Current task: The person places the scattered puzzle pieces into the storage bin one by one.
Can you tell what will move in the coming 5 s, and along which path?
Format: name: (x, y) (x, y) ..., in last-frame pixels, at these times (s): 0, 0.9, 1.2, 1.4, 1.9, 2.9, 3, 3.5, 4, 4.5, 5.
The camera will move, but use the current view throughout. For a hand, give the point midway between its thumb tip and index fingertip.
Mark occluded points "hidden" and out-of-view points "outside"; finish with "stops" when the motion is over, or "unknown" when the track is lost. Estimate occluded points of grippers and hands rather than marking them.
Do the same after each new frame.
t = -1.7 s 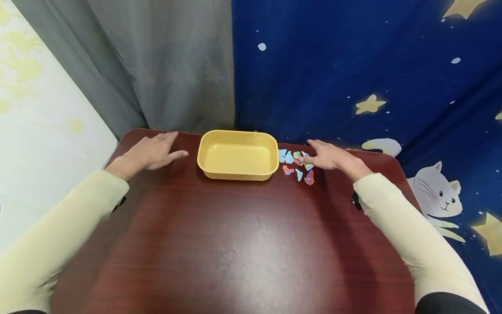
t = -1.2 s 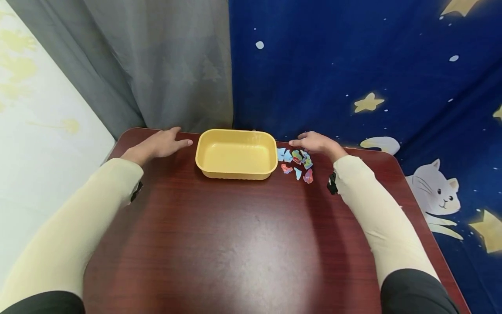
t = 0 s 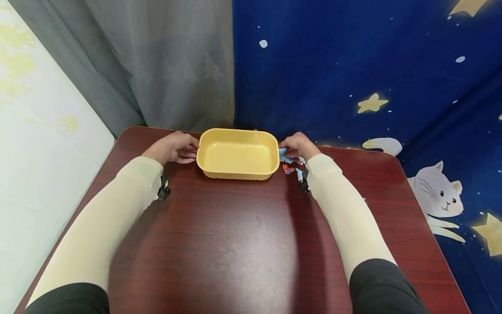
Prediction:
light blue puzzle piece: (282, 154) (280, 155) (279, 155) (279, 155) (283, 153) (283, 139) (280, 138) (260, 139) (243, 142) (232, 146) (224, 149)
right hand: (278, 146) (278, 153) (277, 155) (277, 154) (279, 152) (284, 132) (281, 131) (260, 132) (243, 136) (232, 140) (224, 142)

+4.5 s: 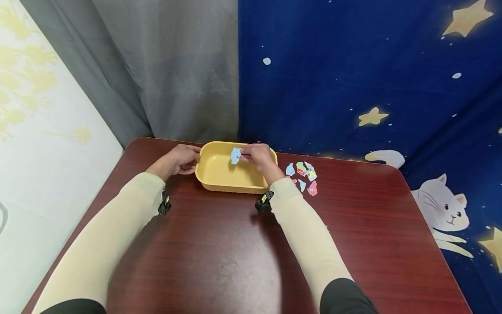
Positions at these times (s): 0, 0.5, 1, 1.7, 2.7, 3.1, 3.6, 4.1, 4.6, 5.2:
light blue puzzle piece: (236, 155) (228, 159) (220, 161) (215, 165) stops
right hand: (236, 150) (228, 152) (220, 155) (215, 158) (221, 152) (228, 147) (244, 142) (259, 142) (274, 143) (290, 149)

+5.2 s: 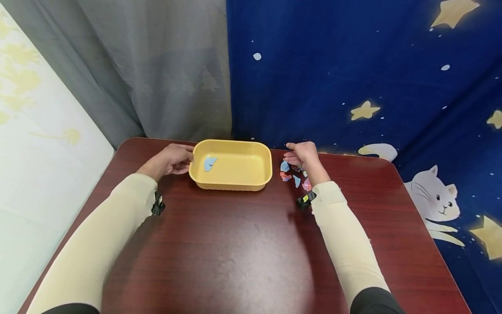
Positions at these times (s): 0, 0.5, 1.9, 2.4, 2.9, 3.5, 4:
right hand: (284, 145) (289, 154) (290, 168) (291, 167) (294, 167) (296, 162) (297, 158)

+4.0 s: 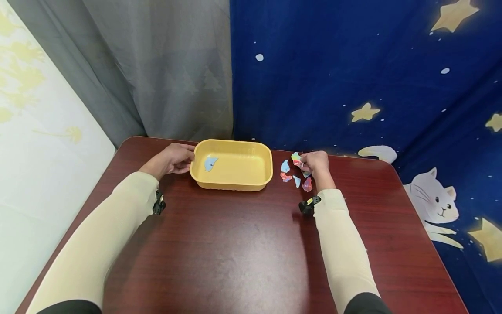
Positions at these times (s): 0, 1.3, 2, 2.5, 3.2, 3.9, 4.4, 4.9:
green and red puzzle piece: (297, 160) (274, 154) (260, 152) (253, 152) (242, 155) (229, 159) (224, 162) (222, 164)
right hand: (298, 158) (275, 153) (261, 151) (254, 153) (242, 155) (230, 159) (225, 162) (222, 163)

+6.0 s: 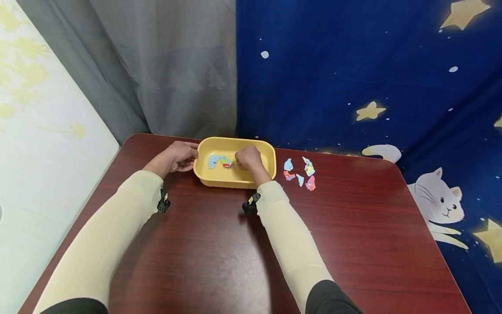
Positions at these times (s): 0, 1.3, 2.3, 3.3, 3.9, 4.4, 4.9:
right hand: (234, 159) (259, 146) (292, 151) (305, 166) (302, 169) (303, 167) (303, 165)

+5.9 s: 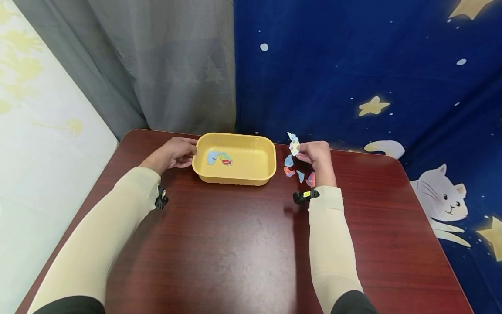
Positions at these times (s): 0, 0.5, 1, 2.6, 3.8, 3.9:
blue and yellow puzzle piece: (294, 145) (281, 140) (269, 140) (239, 154) (236, 160) (236, 160)
right hand: (294, 147) (282, 144) (271, 142) (241, 155) (240, 161) (241, 161)

